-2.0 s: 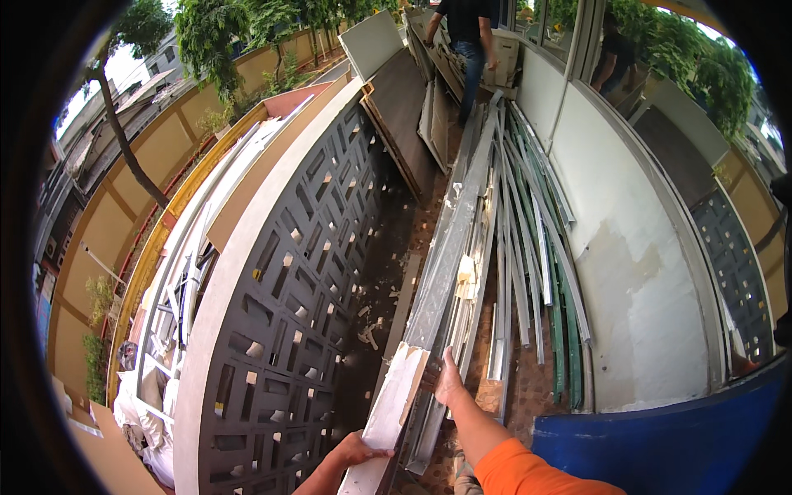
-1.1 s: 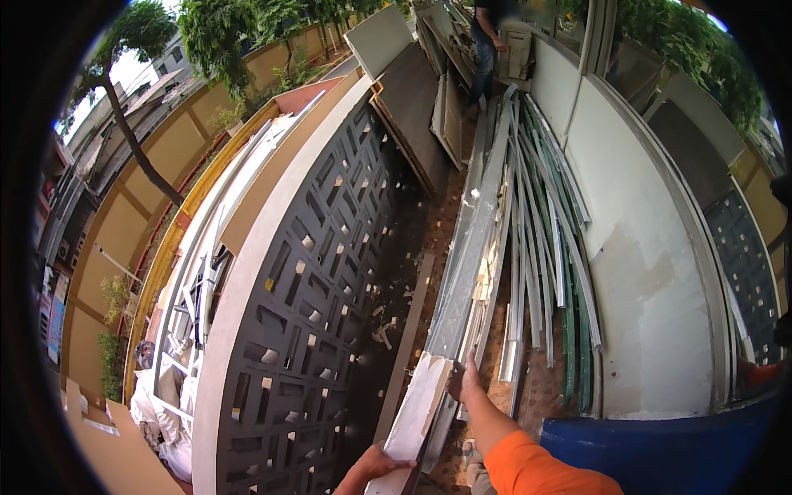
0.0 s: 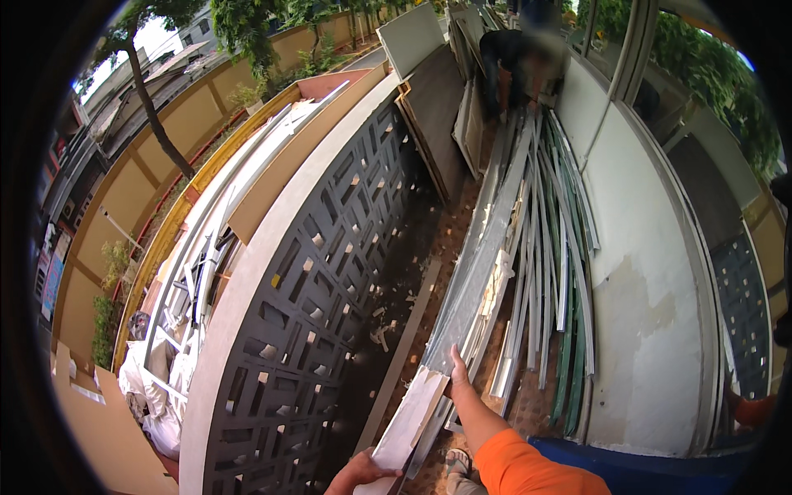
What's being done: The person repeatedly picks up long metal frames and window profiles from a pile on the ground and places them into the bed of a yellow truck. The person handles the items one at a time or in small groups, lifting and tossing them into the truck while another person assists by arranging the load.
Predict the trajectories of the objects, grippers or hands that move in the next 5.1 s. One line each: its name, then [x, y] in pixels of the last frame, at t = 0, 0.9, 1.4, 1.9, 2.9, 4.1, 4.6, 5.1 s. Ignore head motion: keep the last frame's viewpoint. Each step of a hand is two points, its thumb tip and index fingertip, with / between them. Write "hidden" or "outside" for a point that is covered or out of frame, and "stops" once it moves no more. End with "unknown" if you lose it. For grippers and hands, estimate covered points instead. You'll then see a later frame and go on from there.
long metal beam with drywall piece: [469, 291] [470, 281] [427, 277] [184, 279] [62, 269] hidden hidden hidden
left hand: [401, 474]/[382, 456] outside/[368, 476] outside unknown
right hand: [455, 344]/[437, 346] [445, 363]/[427, 366] [382, 384]/[368, 376] [173, 437]/[171, 431] [72, 283]/[78, 288] [442, 486]/[447, 486] [462, 482]/[466, 484] [459, 463]/[460, 471]

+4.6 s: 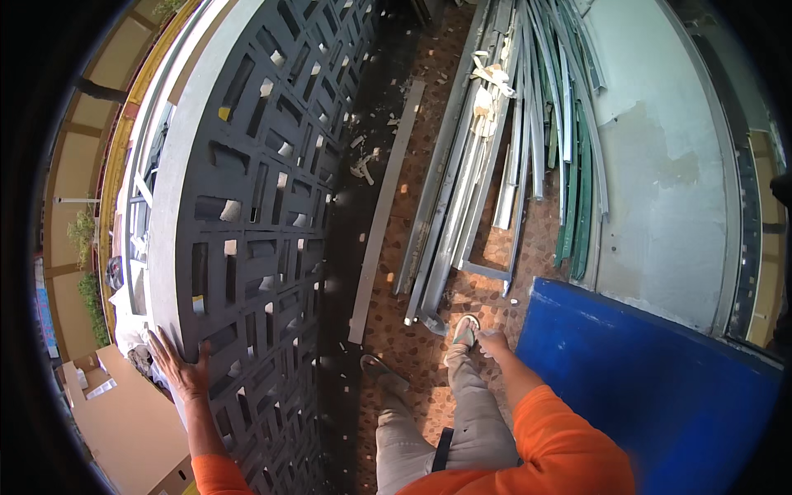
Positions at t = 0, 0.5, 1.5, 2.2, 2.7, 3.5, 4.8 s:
bundle of silver metal channels: [471, 155] [471, 155] [452, 219] [447, 221] [459, 212] [493, 191] [483, 227]
left hand: [199, 346]/[156, 327] [330, 318]/[299, 298] [411, 277]/[406, 279] [399, 279]/[404, 283] [406, 307]/[417, 315] [430, 311]/[440, 319] [413, 283]/[417, 280]
right hand: [476, 331]/[480, 334] [468, 309]/[467, 318] [448, 293]/[437, 292] [435, 301]/[432, 299] [455, 326]/[445, 321] [482, 323]/[468, 313] [483, 324]/[464, 315]

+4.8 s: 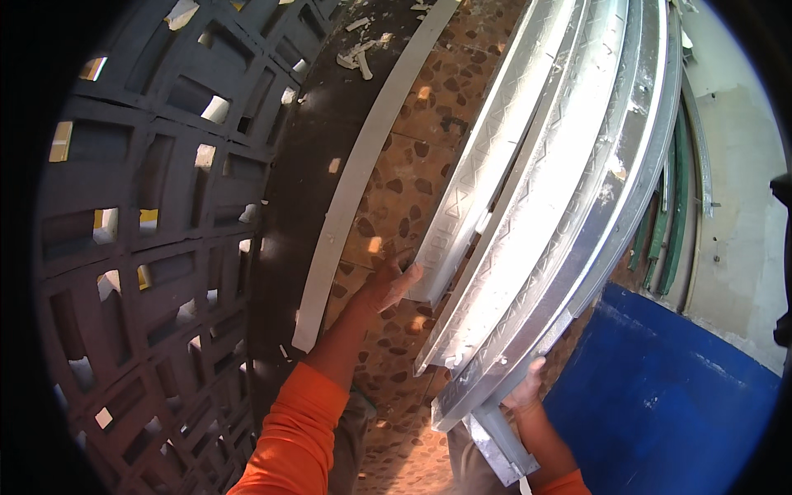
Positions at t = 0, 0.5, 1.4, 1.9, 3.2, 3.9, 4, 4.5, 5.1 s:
bundle of silver metal channels: [575, 173] [577, 177] hidden hidden hidden [125, 56] stops
left hand: [419, 263]/[425, 257] [422, 285]/[452, 297] unknown

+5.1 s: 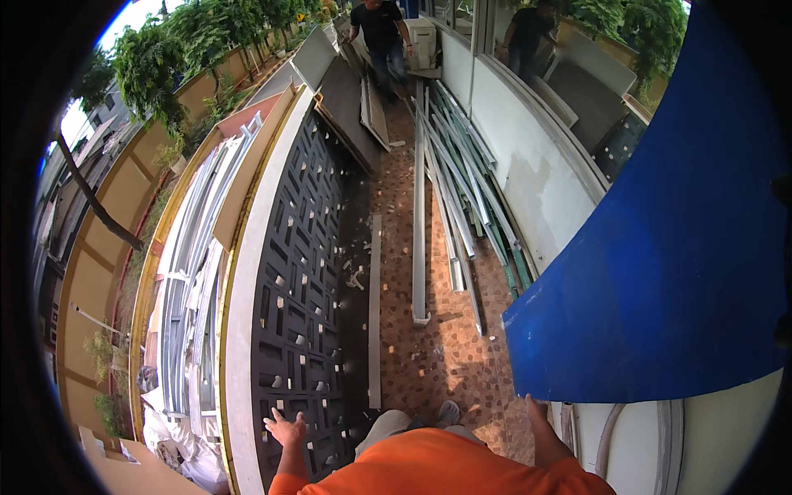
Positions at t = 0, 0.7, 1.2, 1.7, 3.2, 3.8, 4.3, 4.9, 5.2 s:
bent-end metal channel with thin strip: [420, 217] [420, 217] [420, 217] [414, 232] [428, 224] [428, 212] [420, 223] [390, 182] [371, 176]
left hand: [300, 416]/[270, 409] [393, 335]/[382, 345] [399, 324]/[408, 332] [422, 322]/[427, 323] [427, 337]/[438, 339] [424, 349]/[434, 358] [405, 303]/[396, 324] [391, 271]/[389, 285] [388, 279]/[376, 280]
right hand: [525, 393]/[529, 394] [482, 334]/[485, 340] [472, 337]/[472, 347] [489, 336]/[490, 346] [438, 316]/[440, 314] [439, 326]/[442, 320] [425, 327]/[430, 320] [392, 323]/[397, 323] [373, 321]/[379, 321]

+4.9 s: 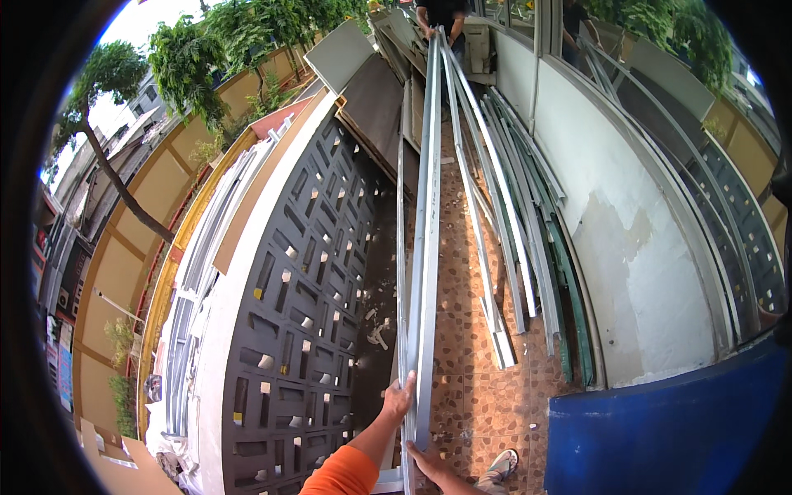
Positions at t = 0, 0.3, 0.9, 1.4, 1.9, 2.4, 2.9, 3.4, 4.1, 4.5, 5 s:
bent-end metal channel with thin strip: [424, 235] [396, 226] [345, 211] [301, 191] [257, 204] [189, 238] [159, 195] [177, 166] [166, 201] [156, 214] [146, 214]
left hand: [413, 373]/[410, 381] [405, 392]/[392, 380] [347, 393]/[338, 376] [310, 410]/[275, 382] [255, 464]/[205, 414] [153, 418]/[124, 372] [116, 370]/[101, 338] [118, 320]/[111, 298] [124, 327]/[120, 308] [121, 336]/[116, 316] [119, 328]/[112, 311]
right hand: [404, 442]/[414, 431] [379, 442]/[390, 431] [371, 372]/[373, 368] [295, 271]/[270, 283] [237, 275]/[200, 286] [172, 208]/[137, 223] [143, 211]/[128, 220] [159, 201]/[153, 210] [149, 223]/[147, 231] [141, 233]/[138, 242] [134, 232]/[132, 241]

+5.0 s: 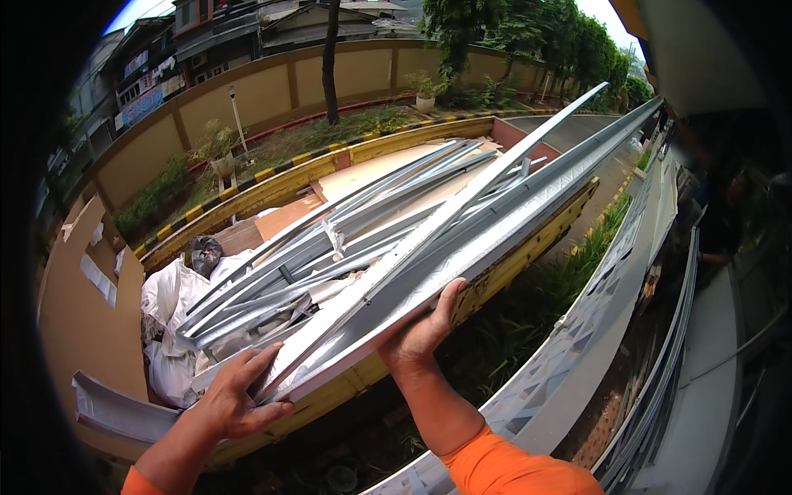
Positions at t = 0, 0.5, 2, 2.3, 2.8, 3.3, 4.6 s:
bent-end metal channel with thin strip: [476, 235] [355, 219] hidden hidden hidden hidden hidden
left hand: [289, 410]/[276, 342] [304, 351]/[282, 314] outside outside outside outside outside
right hand: [464, 281]/[416, 250] [420, 262]/[406, 275] outside outside outside outside outside

